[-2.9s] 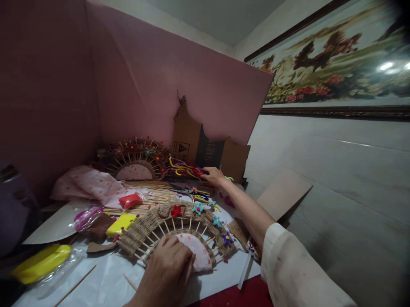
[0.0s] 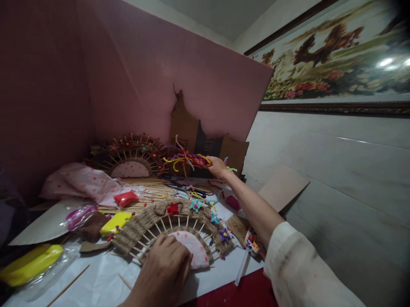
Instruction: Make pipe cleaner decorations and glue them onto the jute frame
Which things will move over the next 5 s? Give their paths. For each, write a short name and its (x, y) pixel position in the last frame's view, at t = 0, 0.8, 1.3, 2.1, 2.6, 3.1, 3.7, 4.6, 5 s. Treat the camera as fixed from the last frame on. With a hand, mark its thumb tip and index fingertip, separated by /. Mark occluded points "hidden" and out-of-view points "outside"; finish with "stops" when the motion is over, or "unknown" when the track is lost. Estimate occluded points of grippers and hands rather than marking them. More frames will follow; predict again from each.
bundle of multicolored pipe cleaners: (192, 160) (186, 177) (182, 183) stops
yellow pipe cleaner: hidden hidden hidden (197, 140) (210, 163) (211, 179) (209, 190) (224, 158) (225, 161)
mint green pipe cleaner: hidden hidden hidden hidden hidden hidden hidden (197, 161) (202, 153)
right hand: (203, 164)/(204, 163) (201, 180)/(201, 176) (183, 167)/(182, 166) (204, 132)/(204, 133) (205, 162)/(207, 162) (202, 182)/(203, 180) (202, 197)/(204, 196) (223, 151)/(221, 152) (226, 149)/(223, 149)

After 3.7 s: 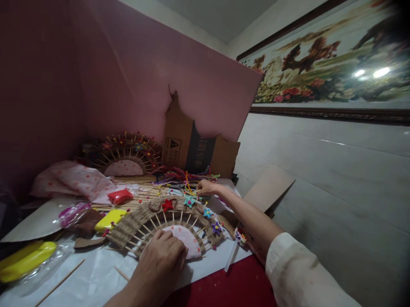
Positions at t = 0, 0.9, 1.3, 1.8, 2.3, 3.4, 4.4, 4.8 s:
yellow pipe cleaner: (202, 188) (216, 157) (218, 160) (200, 161) (169, 180) (182, 151) (196, 182) (199, 177)
mint green pipe cleaner: hidden (191, 160) (196, 153) (203, 183) (197, 176) hidden hidden hidden
right hand: (196, 194)/(198, 194) (215, 151)/(213, 152) (218, 149)/(215, 149) (195, 160)/(196, 157) (167, 187)/(162, 186) (179, 145)/(179, 147) (193, 189)/(195, 189) (193, 185)/(195, 186)

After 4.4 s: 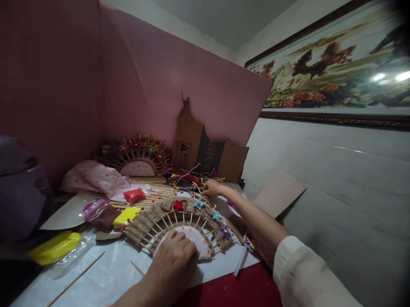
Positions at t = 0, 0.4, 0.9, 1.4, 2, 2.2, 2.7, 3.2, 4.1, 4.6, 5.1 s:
yellow pipe cleaner: (205, 184) (208, 180) (213, 175) (207, 187) (164, 253) (169, 250) (172, 241) (173, 244) (185, 236) (186, 234) (186, 231)
left hand: (192, 248)/(192, 262) (193, 246)/(191, 261) (193, 247)/(192, 262) (183, 221)/(186, 220) (179, 215)/(181, 221) (191, 229)/(188, 227) (189, 229)/(183, 231) (193, 231)/(185, 236) (193, 232)/(191, 239) (187, 235)/(187, 240) (189, 231)/(187, 234)
right hand: (201, 191)/(203, 191) (202, 188)/(203, 188) (209, 182)/(212, 181) (205, 199)/(204, 195) (190, 227)/(189, 235) (192, 231)/(190, 244) (193, 226)/(194, 230) (192, 227)/(194, 231) (194, 230)/(191, 232) (190, 230)/(189, 231) (188, 232)/(188, 236)

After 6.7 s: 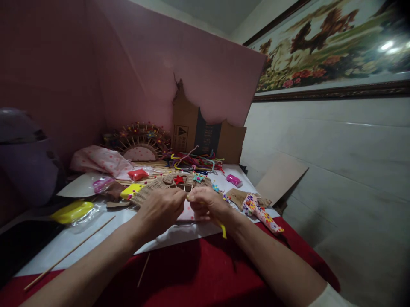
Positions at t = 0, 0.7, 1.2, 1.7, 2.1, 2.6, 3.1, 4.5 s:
left hand: (180, 200)/(182, 206) (185, 202)/(181, 207) (181, 199)/(180, 207) (185, 202)/(180, 206) (180, 199)/(175, 206) (183, 205)/(177, 211) (179, 201)/(183, 207) (185, 206)/(189, 210)
right hand: (187, 199)/(194, 201) (188, 203)/(184, 204) (187, 200)/(189, 203) (189, 201)/(187, 205) (188, 203)/(181, 202) (187, 206)/(187, 210) (192, 204)/(196, 205) (191, 201)/(198, 205)

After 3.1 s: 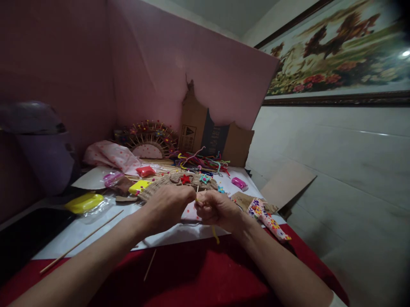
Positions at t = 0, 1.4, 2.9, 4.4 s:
right hand: (199, 203)/(204, 204) (199, 200)/(205, 204) (199, 185)/(194, 199) (194, 199)/(190, 200)

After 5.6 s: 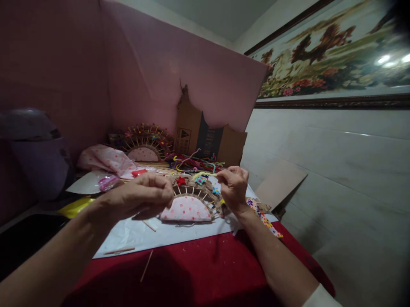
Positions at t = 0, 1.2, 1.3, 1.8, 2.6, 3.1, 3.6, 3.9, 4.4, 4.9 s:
yellow pipe cleaner: (208, 175) (162, 154) (164, 157) (205, 170) (193, 239) (219, 228) (217, 228) (218, 221) (212, 216) (209, 217)
left hand: (177, 194)/(170, 204) (159, 163)/(158, 158) (167, 168)/(167, 163) (202, 221)/(210, 225) (181, 178)/(183, 181) (182, 181)/(186, 175) (183, 204)/(189, 212) (177, 196)/(182, 201) (162, 182)/(165, 182) (172, 177)/(174, 178)
right hand: (220, 178)/(215, 181) (210, 181)/(211, 174) (204, 184)/(203, 182) (204, 178)/(201, 179) (185, 223)/(183, 235) (188, 208)/(190, 219) (188, 209)/(191, 219) (194, 206)/(199, 214) (197, 205)/(203, 213) (195, 196)/(196, 206)

